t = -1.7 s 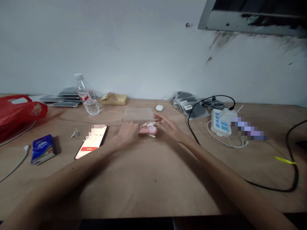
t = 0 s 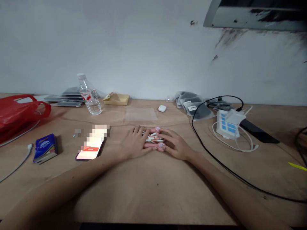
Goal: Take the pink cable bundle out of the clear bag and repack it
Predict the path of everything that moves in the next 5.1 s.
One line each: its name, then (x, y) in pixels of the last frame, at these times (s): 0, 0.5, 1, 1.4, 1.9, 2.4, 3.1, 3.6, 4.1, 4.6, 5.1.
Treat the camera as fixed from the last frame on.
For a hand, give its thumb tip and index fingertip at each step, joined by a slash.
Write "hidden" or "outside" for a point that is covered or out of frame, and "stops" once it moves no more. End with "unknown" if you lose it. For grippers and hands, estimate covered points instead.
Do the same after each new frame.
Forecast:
pink and white cable bundle (beaded jump rope): (154, 139) (155, 139) (155, 139) (154, 138) (156, 139) (156, 139) (156, 138) (158, 138) (167, 136) (175, 126) (171, 133)
clear plastic bag: (141, 114) (141, 114) (141, 114) (141, 114) (141, 114) (141, 114) (141, 114) (141, 114) (137, 122) (141, 127) (141, 134)
left hand: (155, 147)/(153, 131) (156, 147)/(154, 130) (155, 147)/(154, 132) (153, 145)/(152, 131) (153, 142)/(150, 131) (154, 143)/(151, 129) (155, 141)/(151, 128) (147, 130)/(142, 119) (145, 130)/(140, 120) (146, 132)/(143, 122) (152, 145)/(147, 125)
right hand: (161, 146)/(155, 134) (161, 143)/(157, 130) (162, 143)/(159, 128) (162, 144)/(160, 126) (163, 142)/(160, 127) (163, 143)/(162, 126) (158, 147)/(152, 133) (162, 149)/(157, 131) (171, 145)/(168, 133) (172, 134)/(175, 125) (171, 141)/(169, 128)

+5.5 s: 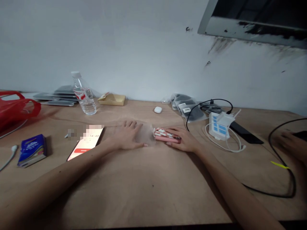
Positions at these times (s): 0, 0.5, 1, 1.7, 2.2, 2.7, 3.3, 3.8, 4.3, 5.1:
pink and white cable bundle (beaded jump rope): (167, 135) (159, 138) (157, 139) (152, 138) (152, 140) (149, 140) (148, 140) (146, 134) (147, 138) (143, 142)
clear plastic bag: (138, 134) (142, 138) (143, 138) (143, 136) (146, 139) (144, 140) (144, 140) (142, 134) (144, 137) (142, 146)
left hand: (147, 145)/(143, 127) (149, 150)/(147, 130) (149, 149)/(147, 130) (147, 147)/(146, 130) (151, 152)/(149, 131) (153, 153)/(150, 132) (153, 152)/(151, 132) (152, 143)/(145, 128) (151, 148)/(148, 131) (143, 136)/(137, 135)
right hand: (168, 143)/(162, 130) (160, 146)/(156, 131) (166, 133)/(160, 127) (167, 141)/(162, 129) (159, 148)/(155, 132) (158, 146)/(156, 133) (160, 143)/(156, 135) (163, 137)/(157, 131) (154, 150)/(153, 129) (160, 139)/(157, 127)

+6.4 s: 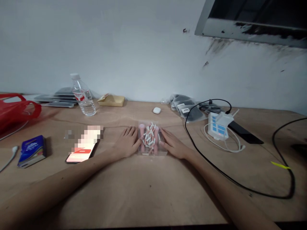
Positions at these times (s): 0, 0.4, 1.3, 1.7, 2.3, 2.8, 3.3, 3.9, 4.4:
pink and white cable bundle (beaded jump rope): (149, 138) (149, 138) (149, 140) (144, 133) (144, 135) (144, 137) (147, 140) (152, 137) (151, 138)
clear plastic bag: (151, 139) (151, 139) (150, 141) (143, 133) (142, 134) (141, 137) stops
right hand: (160, 143)/(157, 127) (160, 143)/(159, 125) (161, 142)/(158, 127) (161, 137)/(157, 128) (163, 137)/(159, 131) (160, 141)/(156, 137) (158, 141)/(154, 138) (168, 139)/(161, 132) (160, 139)/(155, 133)

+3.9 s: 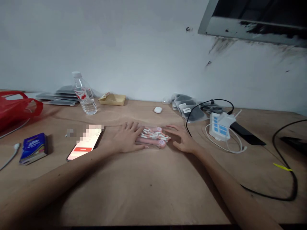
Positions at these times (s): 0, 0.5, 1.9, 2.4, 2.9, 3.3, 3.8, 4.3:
pink and white cable bundle (beaded jump rope): (153, 137) (151, 137) (161, 136) (164, 131) (158, 140) (145, 135) (148, 138) (148, 138)
clear plastic bag: (143, 137) (143, 136) (143, 137) (135, 124) (138, 119) (144, 117) stops
left hand: (147, 147)/(144, 127) (148, 146)/(145, 127) (148, 147)/(144, 127) (138, 134)/(138, 131) (141, 132)/(141, 126) (148, 134)/(149, 124) (147, 146)/(150, 132) (147, 146)/(147, 133)
right hand: (169, 139)/(162, 131) (161, 138)/(156, 132) (165, 143)/(162, 128) (165, 135)/(167, 127) (161, 148)/(157, 133) (144, 140)/(141, 130) (157, 139)/(152, 128) (155, 142)/(151, 128)

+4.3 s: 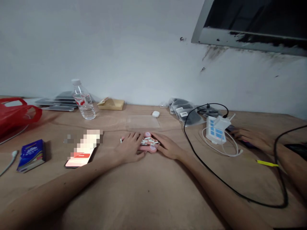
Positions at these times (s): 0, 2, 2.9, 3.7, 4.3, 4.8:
pink and white cable bundle (beaded jump rope): (146, 142) (143, 144) (144, 141) (144, 142) (144, 141) (142, 121)
left hand: (145, 151)/(145, 137) (150, 150)/(155, 150) unknown
right hand: (153, 146)/(149, 133) (147, 121)/(135, 123) (147, 116)/(134, 120) (150, 113)/(135, 121) (151, 113)/(135, 119) (153, 114)/(146, 116)

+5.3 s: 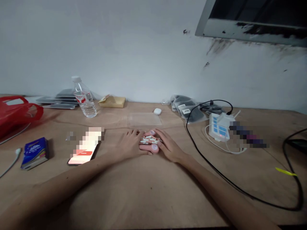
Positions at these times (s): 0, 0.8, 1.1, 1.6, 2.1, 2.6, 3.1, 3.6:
pink and white cable bundle (beaded jump rope): (149, 141) (151, 144) (150, 144) (154, 145) (152, 146) (157, 145) (164, 134) (164, 136)
clear plastic bag: (144, 119) (144, 119) (144, 119) (144, 119) (138, 126) (136, 129) (137, 137) (137, 135)
left hand: (152, 153)/(147, 136) (152, 151)/(151, 138) (152, 151)/(150, 135) (143, 136)/(142, 124) (141, 131)/(138, 124) (140, 132)/(135, 121) (145, 146)/(140, 125) (146, 147)/(141, 127)
right hand: (157, 141)/(153, 130) (156, 145)/(153, 135) (152, 150)/(148, 134) (161, 151)/(155, 136) (153, 156)/(150, 138) (161, 154)/(156, 138) (164, 142)/(162, 127) (165, 143)/(161, 130)

